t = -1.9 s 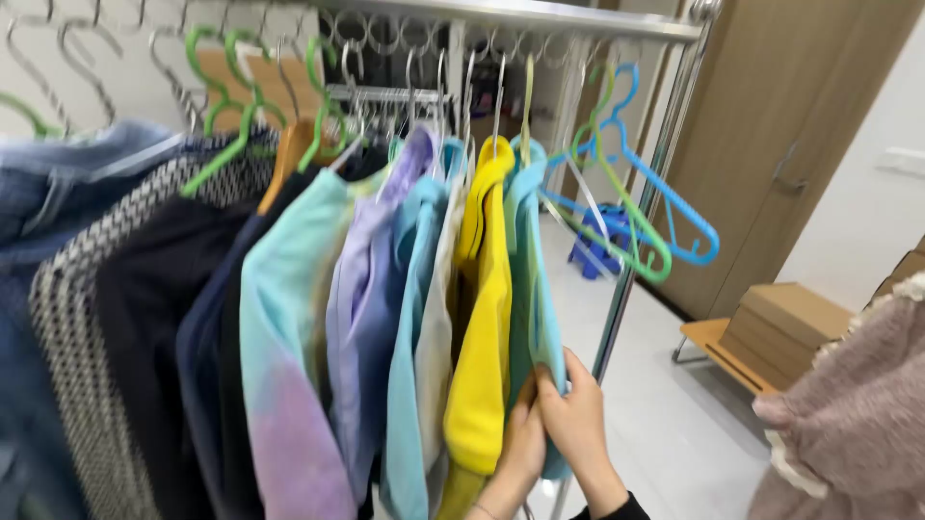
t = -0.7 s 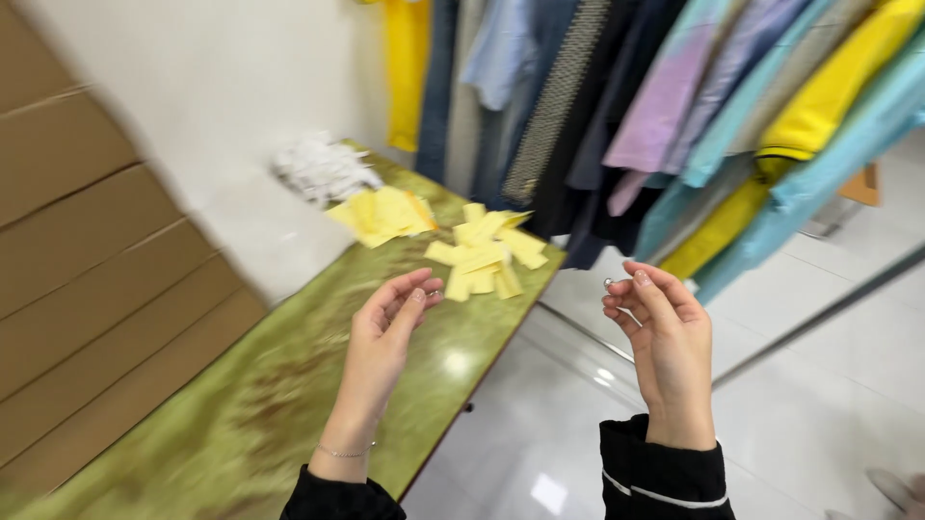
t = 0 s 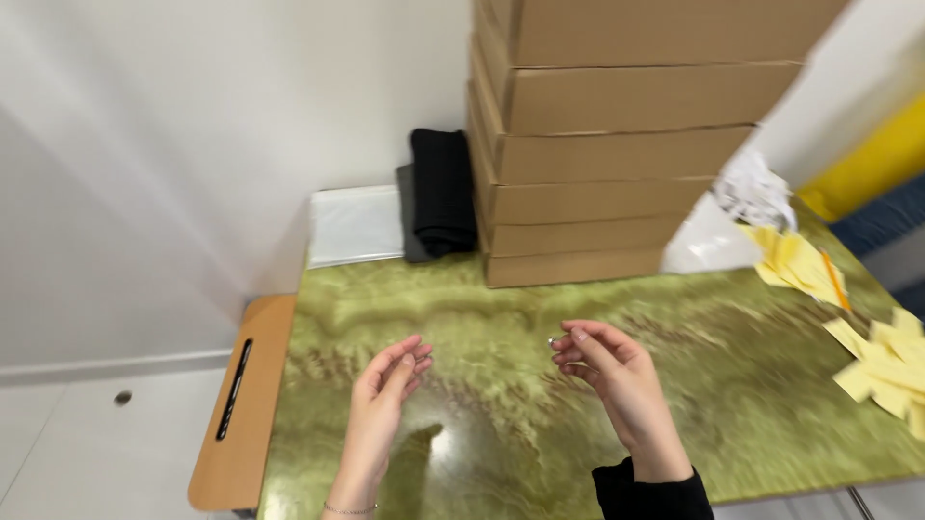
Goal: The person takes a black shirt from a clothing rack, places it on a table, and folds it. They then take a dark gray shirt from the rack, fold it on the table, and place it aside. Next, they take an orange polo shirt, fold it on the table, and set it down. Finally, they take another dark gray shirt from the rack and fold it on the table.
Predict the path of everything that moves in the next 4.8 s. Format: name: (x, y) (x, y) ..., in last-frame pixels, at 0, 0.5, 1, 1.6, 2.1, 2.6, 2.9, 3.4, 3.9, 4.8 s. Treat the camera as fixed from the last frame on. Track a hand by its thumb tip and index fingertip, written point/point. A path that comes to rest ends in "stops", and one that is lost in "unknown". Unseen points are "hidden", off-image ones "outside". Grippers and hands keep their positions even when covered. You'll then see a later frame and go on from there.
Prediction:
black ribbed drawstring pants: (442, 191) (442, 191) (444, 186) (451, 268) (594, 350) (875, 494) outside outside outside outside
left hand: (410, 359)/(420, 341) (417, 272)/(419, 277) (451, 184)/(436, 198) (433, 307)/(435, 291) (574, 366)/(574, 339) (838, 491)/(833, 462) outside outside outside outside
right hand: (577, 335)/(564, 328) (484, 251)/(472, 248) (477, 252)/(466, 249) (525, 276)/(497, 276) (671, 411)/(658, 380) outside outside outside outside outside

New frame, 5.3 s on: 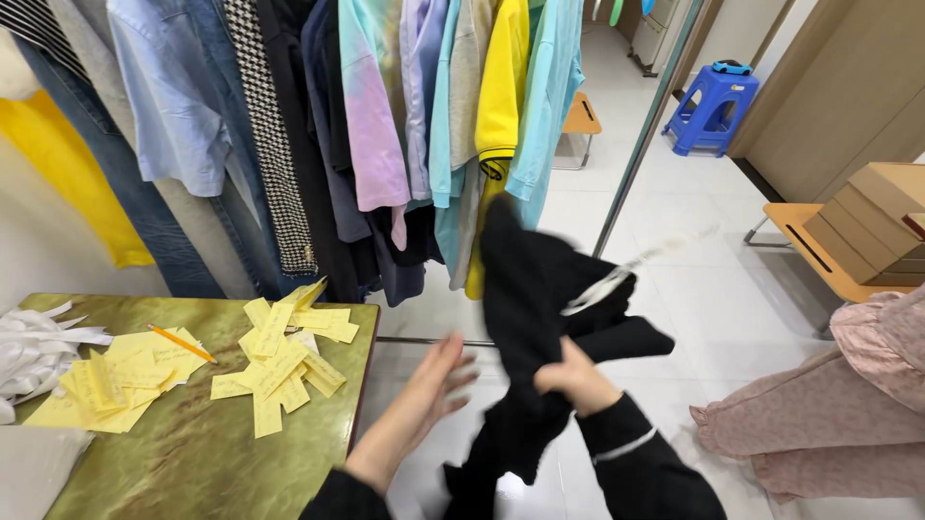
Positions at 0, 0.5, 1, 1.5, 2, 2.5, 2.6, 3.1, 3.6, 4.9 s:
black ribbed drawstring pants: (542, 332) (481, 394) (508, 362) (532, 286) (543, 200) (512, 124) (508, 116) (489, 190) (471, 310) (414, 359)
white wire hanger: hidden hidden hidden outside outside outside outside (639, 27) (561, 361) (618, 316)
left hand: (454, 336)/(464, 336) (483, 344)/(492, 335) (477, 216)/(463, 183) (480, 251)/(490, 248) (454, 121)/(483, 113) (510, 68)/(523, 75) (504, 53)/(520, 55) (474, 119)/(497, 112) (469, 227)/(500, 208) (445, 232)/(410, 212)
right hand: (540, 385)/(526, 354) (622, 318)/(622, 316) (549, 289)/(547, 287) (567, 208)/(551, 193) (700, 179)/(681, 177) outside outside (646, 62)/(653, 23) (622, 430)/(590, 431) (505, 423)/(519, 412)

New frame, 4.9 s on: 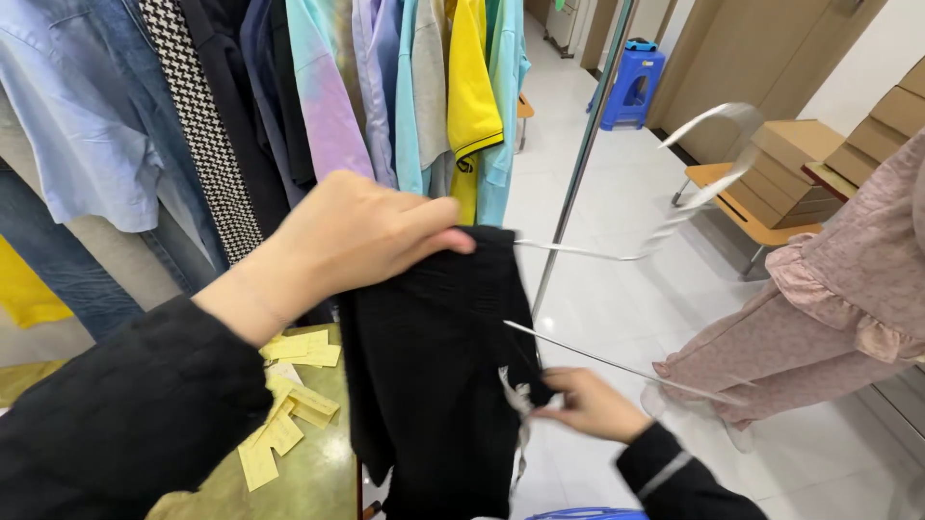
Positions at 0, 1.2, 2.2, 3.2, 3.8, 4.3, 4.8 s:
black ribbed drawstring pants: (441, 376) (571, 230) outside outside (499, 216) stops
white wire hanger: (614, 296) hidden outside outside hidden hidden hidden
left hand: (466, 244)/(424, 228) (552, 137)/(523, 124) outside (562, 55)/(538, 54) (516, 182)/(520, 167) (478, 295)/(469, 275) outside

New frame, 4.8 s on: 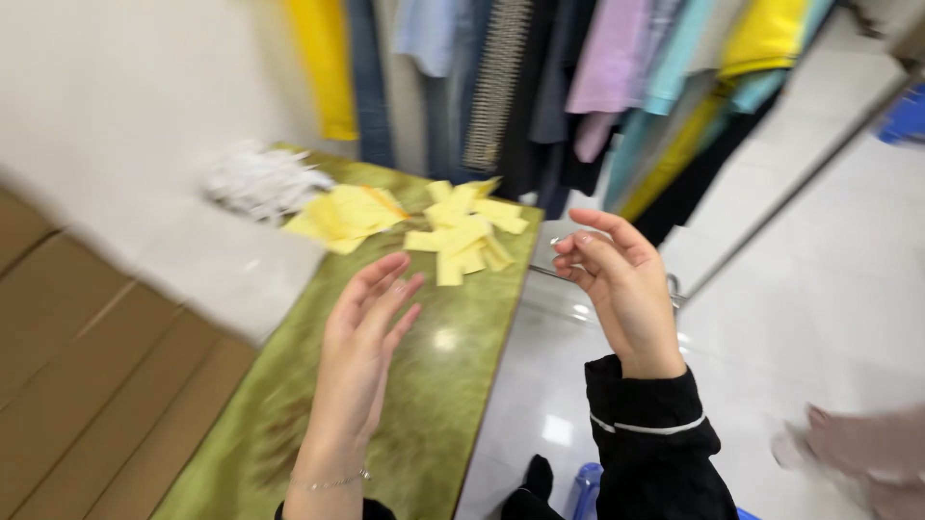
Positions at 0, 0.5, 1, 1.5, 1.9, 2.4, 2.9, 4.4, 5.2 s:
dark gray garment: hidden outside outside outside outside outside outside (722, 203) (801, 226)
left hand: (405, 286)/(404, 259) outside outside outside outside outside outside (621, 222)/(605, 238) (591, 248)/(604, 242)
right hand: (581, 239)/(573, 218) (216, 440)/(203, 427) outside outside outside outside (397, 506)/(387, 509) (860, 200)/(873, 193) outside

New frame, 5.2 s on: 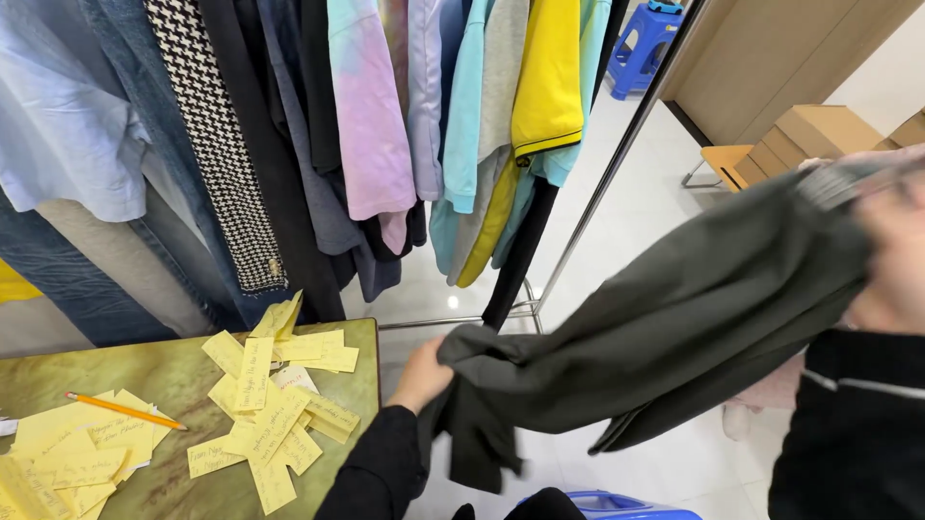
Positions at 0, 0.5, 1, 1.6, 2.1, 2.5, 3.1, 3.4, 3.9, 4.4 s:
dark gray garment: (658, 332) (509, 373) (571, 353) (647, 327) (573, 203) (595, 29) (554, 125) (547, 226) (508, 317) (527, 284)
green plastic hanger: hidden outside outside outside outside outside outside (753, 161) (705, 340) (662, 345)
left hand: (451, 366)/(461, 348) (606, 407)/(615, 426) (549, 351)/(525, 308) (485, 331)/(500, 307) (480, 125)/(498, 97) outside outside (520, 115)/(546, 73) (495, 224)/(522, 190) (582, 328)/(610, 296)
right hand: (801, 237)/(814, 219) (585, 294)/(556, 303) (618, 275)/(583, 277) (789, 255)/(756, 248) (777, 117)/(741, 128) outside outside/(705, 9) (752, 236)/(713, 227) (745, 429)/(704, 407) (666, 403)/(634, 382)

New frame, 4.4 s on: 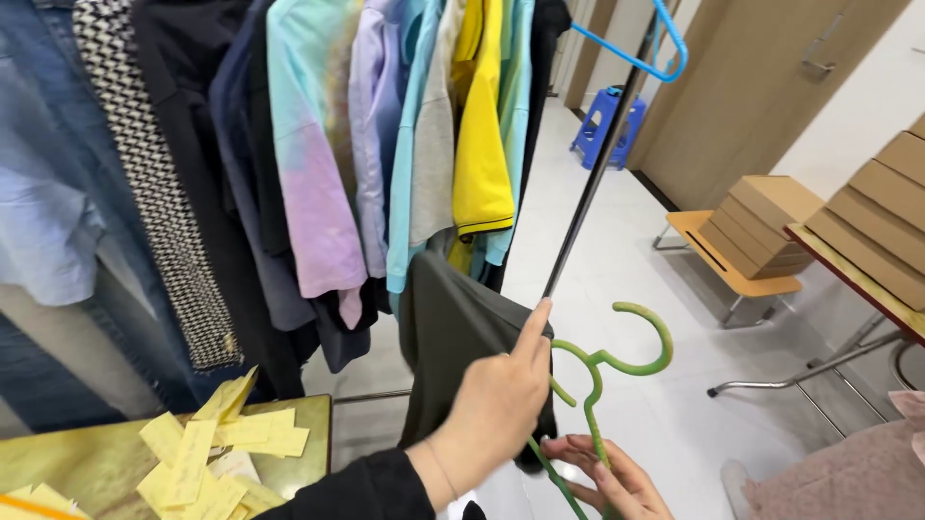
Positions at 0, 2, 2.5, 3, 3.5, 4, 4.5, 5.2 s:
dark gray garment: (455, 347) (611, 340) (567, 191) (578, 135) (591, 66) (582, 82) (581, 189) hidden
green plastic hanger: (578, 404) hidden (608, 153) (597, 51) outside outside hidden hidden
left hand: (508, 390)/(531, 357) (580, 284)/(562, 249) (575, 82)/(531, 74) (615, 101)/(574, 61) (603, 103)/(578, 71) (576, 155)/(563, 137) (393, 333)/(382, 298) unknown

